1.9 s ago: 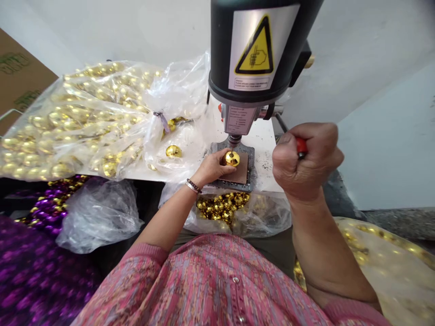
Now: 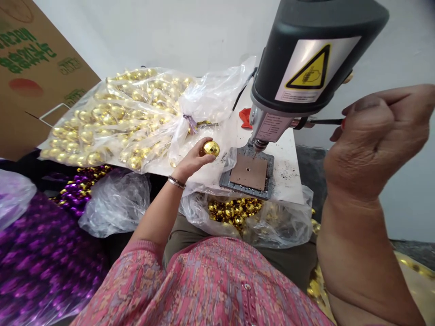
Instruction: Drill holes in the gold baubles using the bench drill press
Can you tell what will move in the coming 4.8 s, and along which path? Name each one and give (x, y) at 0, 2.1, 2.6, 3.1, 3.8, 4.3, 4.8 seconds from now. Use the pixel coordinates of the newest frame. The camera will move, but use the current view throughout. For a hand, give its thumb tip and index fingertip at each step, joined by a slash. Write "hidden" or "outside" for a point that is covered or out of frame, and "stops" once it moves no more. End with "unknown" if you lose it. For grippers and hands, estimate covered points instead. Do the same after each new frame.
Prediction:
drill press feed lever with red grip: (333, 121) hidden hidden (330, 128) (336, 111) (330, 99) (335, 98)
gold bauble: (211, 149) hidden hidden (182, 157) (239, 164) (248, 160) (254, 164)
left hand: (214, 158)/(213, 141) (123, 140)/(124, 136) (175, 153)/(177, 154) (183, 166)/(184, 151) (241, 164)/(233, 157) (249, 165)/(242, 157) (252, 175)/(252, 161)

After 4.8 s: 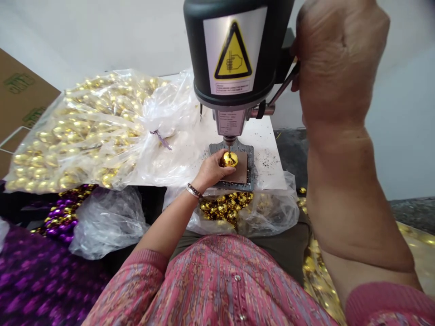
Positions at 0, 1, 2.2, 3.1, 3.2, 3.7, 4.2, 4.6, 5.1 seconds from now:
drill press feed lever with red grip: (287, 82) (284, 136) (294, 85) hidden hidden hidden (287, 102) (287, 104) (286, 106)
clear plastic bag of gold baubles: (171, 136) (171, 136) (171, 136) (142, 118) (146, 121) (159, 129) (172, 138) (168, 136) (168, 136)
left hand: (234, 170)/(232, 155) (235, 170)/(233, 155) (215, 213)/(225, 195) (132, 114)/(133, 117) unknown
right hand: (298, 1)/(316, 26) (279, 139)/(270, 139) (311, 37)/(305, 64) unknown

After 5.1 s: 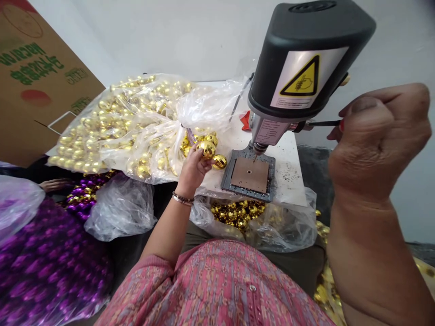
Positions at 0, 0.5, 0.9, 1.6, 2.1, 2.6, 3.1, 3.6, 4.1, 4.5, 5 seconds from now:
drill press feed lever with red grip: (331, 123) (330, 124) (335, 104) (333, 105) (333, 108) (332, 118) (324, 144) (315, 149) (315, 147) (333, 116) (330, 120)
gold bauble: (206, 150) (233, 178) (234, 166) (247, 165) (249, 166) (252, 167) (253, 168) (252, 168) (253, 168) (248, 192) hidden
left hand: (203, 143)/(204, 142) (232, 174)/(235, 171) (240, 161)/(232, 159) (253, 170)/(247, 158) (253, 176)/(250, 160) (254, 177)/(252, 159) (253, 177)/(251, 158) (255, 177)/(252, 160) (255, 177)/(253, 160) (248, 203)/(250, 182) (211, 165)/(220, 159)
right hand: (362, 104)/(337, 116) (355, 104)/(336, 117) (371, 43)/(360, 77) (364, 31)/(367, 63) (369, 46)/(368, 75) (334, 99)/(360, 101) (316, 144)/(318, 152) (308, 154)/(306, 155) (311, 154)/(312, 155) (374, 77)/(364, 97) (360, 88)/(359, 107)

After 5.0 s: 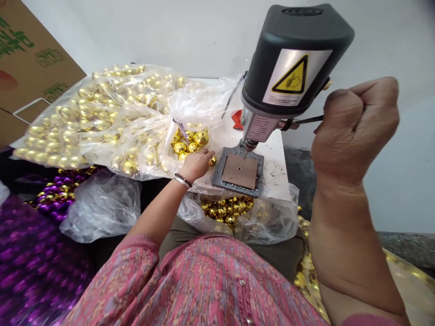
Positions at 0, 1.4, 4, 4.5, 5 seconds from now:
drill press feed lever with red grip: (313, 120) hidden hidden hidden (312, 103)
gold bauble: (211, 159) (242, 164) hidden hidden hidden
gold bauble: hidden hidden (200, 137) (220, 165) (229, 164)
left hand: (202, 162)/(211, 157) (242, 172)/(242, 159) (206, 145)/(198, 138) (223, 168)/(222, 155) (233, 169)/(228, 158)

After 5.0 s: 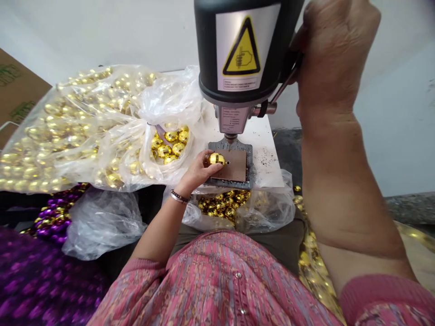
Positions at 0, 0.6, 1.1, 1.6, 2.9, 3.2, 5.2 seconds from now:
drill press feed lever with red grip: (287, 81) (284, 83) (288, 82) (286, 125) (295, 91) (295, 91) hidden
gold bauble: (217, 160) (225, 158) (229, 158) (230, 159) (226, 184) hidden hidden
left hand: (221, 165)/(215, 153) (225, 166)/(224, 152) (229, 169)/(229, 150) (229, 169)/(232, 152) (226, 196)/(229, 177) (185, 155)/(190, 147) (229, 167)/(228, 150)
right hand: outside/(311, 19) outside/(315, 20) outside/(318, 25) (286, 128)/(286, 134) (337, 25)/(318, 61) (333, 35)/(318, 63) unknown

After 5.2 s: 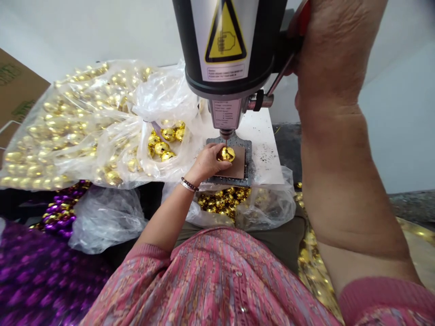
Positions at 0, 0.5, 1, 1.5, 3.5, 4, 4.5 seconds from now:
drill press feed lever with red grip: hidden (280, 100) (279, 126) (267, 136) hidden (280, 73) (280, 93)
gold bauble: hidden hidden hidden hidden (214, 159) (222, 156) (227, 154)
left hand: (227, 164)/(227, 147) (230, 165)/(230, 150) (230, 165)/(230, 149) (231, 165)/(232, 151) (216, 166)/(211, 153) (222, 163)/(223, 151) (228, 164)/(229, 150)

